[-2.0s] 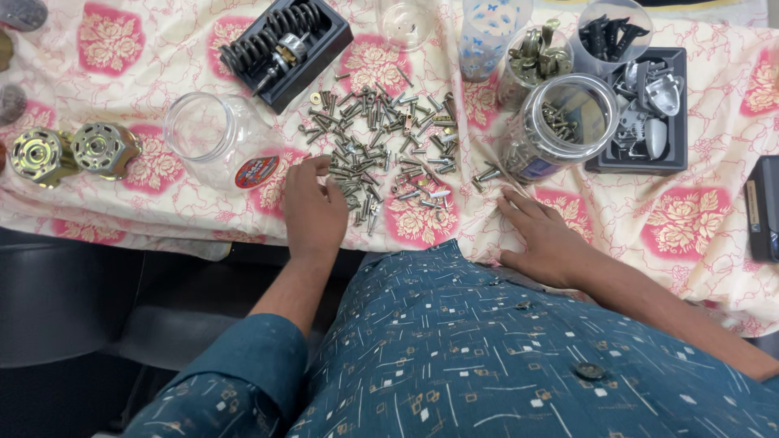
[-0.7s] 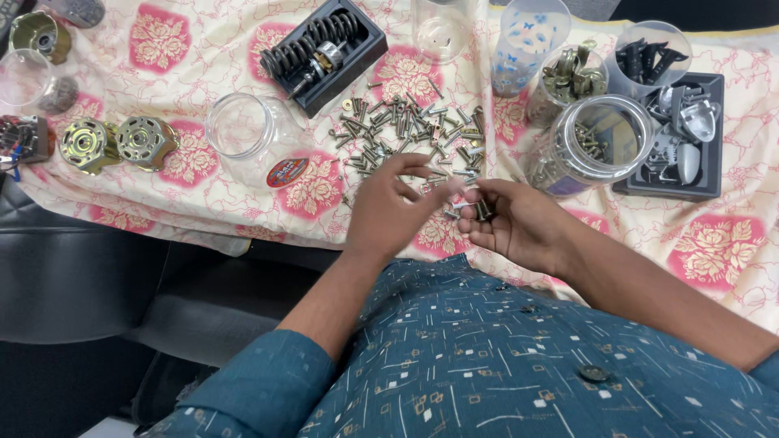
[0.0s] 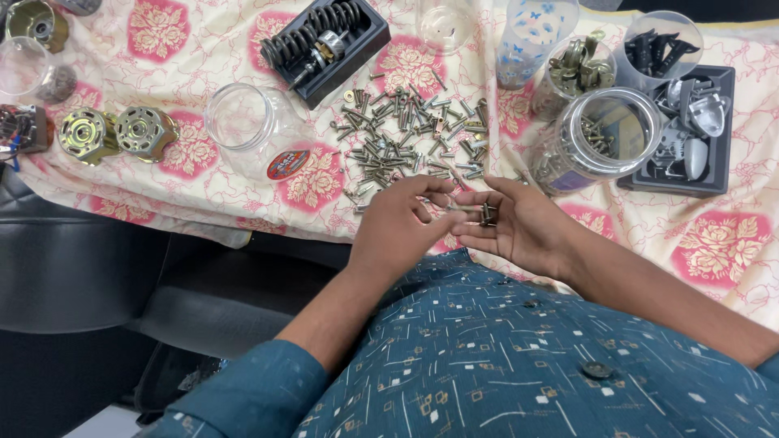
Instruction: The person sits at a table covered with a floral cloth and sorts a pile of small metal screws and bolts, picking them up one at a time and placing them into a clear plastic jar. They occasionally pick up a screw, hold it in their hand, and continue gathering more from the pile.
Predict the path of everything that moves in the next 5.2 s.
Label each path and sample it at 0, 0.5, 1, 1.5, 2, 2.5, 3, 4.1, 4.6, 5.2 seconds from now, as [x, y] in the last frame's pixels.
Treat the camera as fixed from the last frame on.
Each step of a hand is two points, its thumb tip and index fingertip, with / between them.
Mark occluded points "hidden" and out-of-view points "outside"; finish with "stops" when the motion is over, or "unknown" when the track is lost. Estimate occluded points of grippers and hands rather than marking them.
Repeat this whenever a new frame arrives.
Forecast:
bunch of long metal bolts: [487, 215] [498, 221] [522, 207] hidden hidden hidden hidden hidden hidden hidden
left hand: [451, 216]/[441, 191] [367, 197]/[352, 184] [374, 185]/[359, 181] [408, 171]/[401, 160] [472, 182]/[470, 153] [464, 121]/[461, 127] [424, 145]/[421, 148] [483, 211]/[509, 186] [470, 224]/[475, 217] [470, 217]/[475, 212]
right hand: [489, 182]/[467, 204] [488, 200]/[477, 214] [515, 185]/[499, 196] [599, 127]/[595, 99] [473, 187]/[465, 176] [486, 138]/[469, 156] [484, 158]/[474, 167] [506, 215]/[512, 194] [536, 216]/[544, 210] [556, 181]/[564, 177]

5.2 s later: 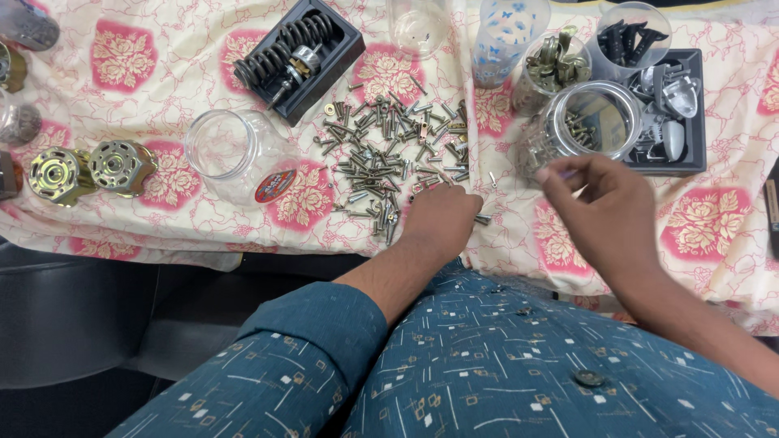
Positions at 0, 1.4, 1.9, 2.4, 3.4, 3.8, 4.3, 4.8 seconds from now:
left hand: [463, 221]/[467, 215] [398, 186]/[387, 185] [393, 184]/[386, 183] [396, 173]/[384, 174] [406, 174]/[415, 150] [402, 177]/[407, 148] [402, 179]/[406, 144] [410, 126]/[423, 118]
right hand: [545, 180]/[552, 175] [518, 147]/[524, 145] [452, 159]/[451, 147] [465, 154]/[456, 139] [462, 169]/[465, 146] [460, 131]/[467, 115] [454, 142]/[459, 132] [477, 164]/[464, 170]

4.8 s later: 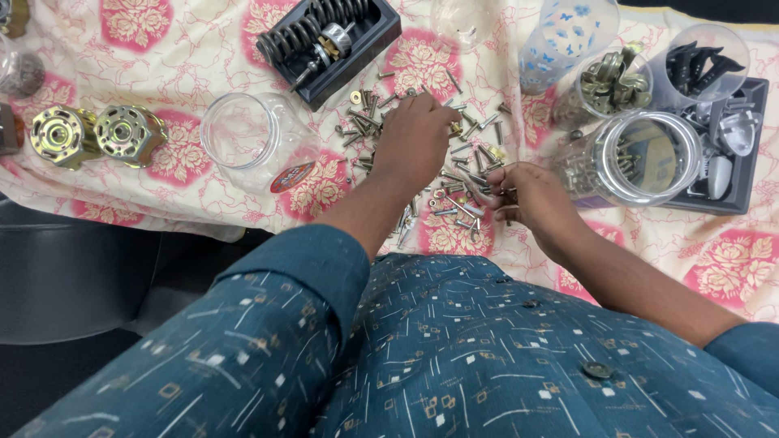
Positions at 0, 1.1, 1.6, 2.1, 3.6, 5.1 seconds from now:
bunch of small brass screws: hidden hidden [499, 191] [502, 192] [528, 206] hidden
left hand: [441, 128]/[457, 120] [406, 150]/[401, 151] [489, 206]/[489, 189] [437, 198]/[436, 188] [484, 184]/[481, 170] [391, 152]/[389, 143]
right hand: [507, 177]/[492, 181] [490, 158]/[496, 168] [505, 174]/[485, 185] [481, 199]/[482, 184] [517, 171]/[506, 187] [595, 18]/[594, 11]

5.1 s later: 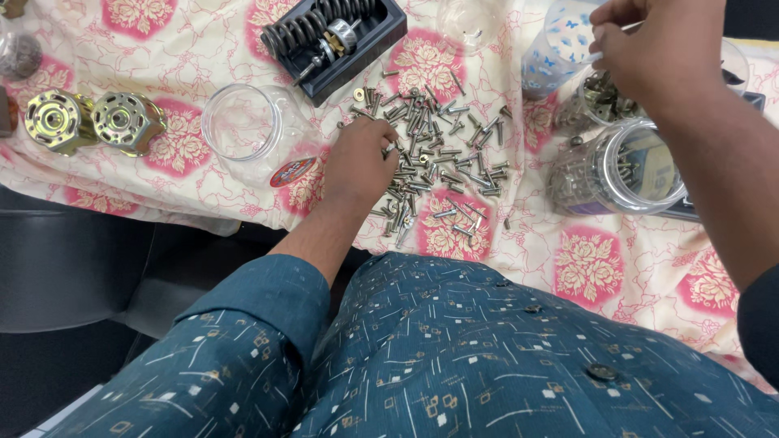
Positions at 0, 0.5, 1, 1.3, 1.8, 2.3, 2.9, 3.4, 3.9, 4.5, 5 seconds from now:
handful of metal screws: hidden hidden hidden hidden hidden hidden [482, 193] [477, 201] [479, 215] [470, 229] [465, 211]
left hand: [391, 152]/[390, 143] [390, 160]/[390, 146] [394, 161]/[390, 152] [391, 160]/[383, 161] [388, 150]/[380, 148] [469, 186]/[470, 166] [396, 155]/[386, 156] [356, 159]/[355, 140] [345, 163]/[346, 153] [360, 180]/[351, 169] [448, 195]/[438, 165]
right hand: [599, 27]/[598, 20] [420, 157]/[421, 148] [416, 162]/[415, 154] [418, 157]/[429, 154] [451, 164]/[453, 172] [468, 147]/[453, 162] [467, 178]/[479, 192] [469, 170]/[460, 189] [466, 189]/[458, 205] [458, 204]/[448, 221] [471, 173]/[449, 190]

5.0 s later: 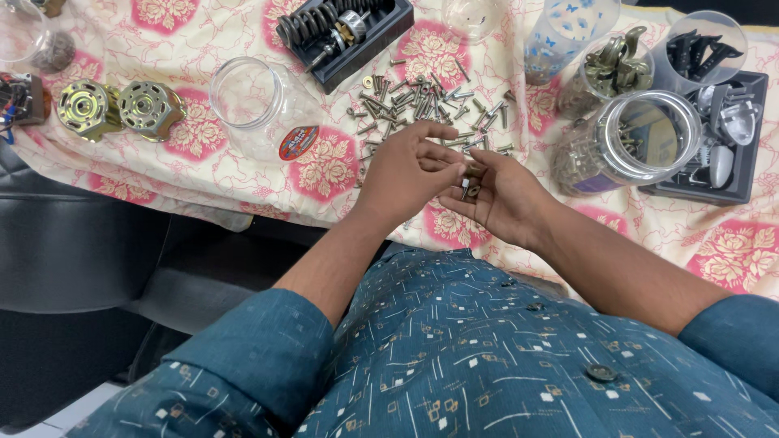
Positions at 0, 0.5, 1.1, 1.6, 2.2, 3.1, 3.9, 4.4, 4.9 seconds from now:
handful of metal screws: [470, 186] [482, 207] [479, 199] [495, 196] [479, 206] [485, 216] [490, 204] stops
left hand: [452, 167]/[443, 141] [365, 167]/[361, 165] [399, 172]/[389, 168] [408, 171]/[404, 160] [367, 190]/[362, 184] [380, 180]/[369, 175] [392, 152]/[387, 144] [382, 175]/[378, 168] [382, 183]/[374, 182]
right hand: [475, 149]/[454, 166] [471, 178]/[463, 192] [470, 167]/[450, 185] [491, 171]/[487, 187] [471, 191]/[464, 207] [473, 188]/[458, 203] [490, 176]/[472, 190] [504, 157]/[463, 187] [504, 154]/[463, 186]

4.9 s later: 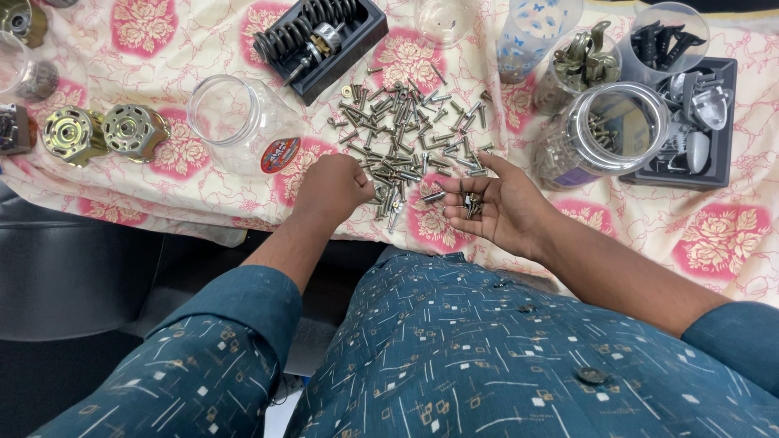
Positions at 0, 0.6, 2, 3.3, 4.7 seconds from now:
handful of metal screws: [471, 203] [464, 200] [486, 200] [502, 199] [467, 214]
left hand: [366, 188]/[359, 187] [429, 176]/[423, 166] [474, 188]/[468, 184] [472, 193]/[469, 191] [427, 190]/[426, 178]
right hand: [483, 153]/[445, 187] [471, 165]/[447, 186] [490, 161]/[477, 181] [503, 162]/[503, 182] [461, 227]/[469, 223]

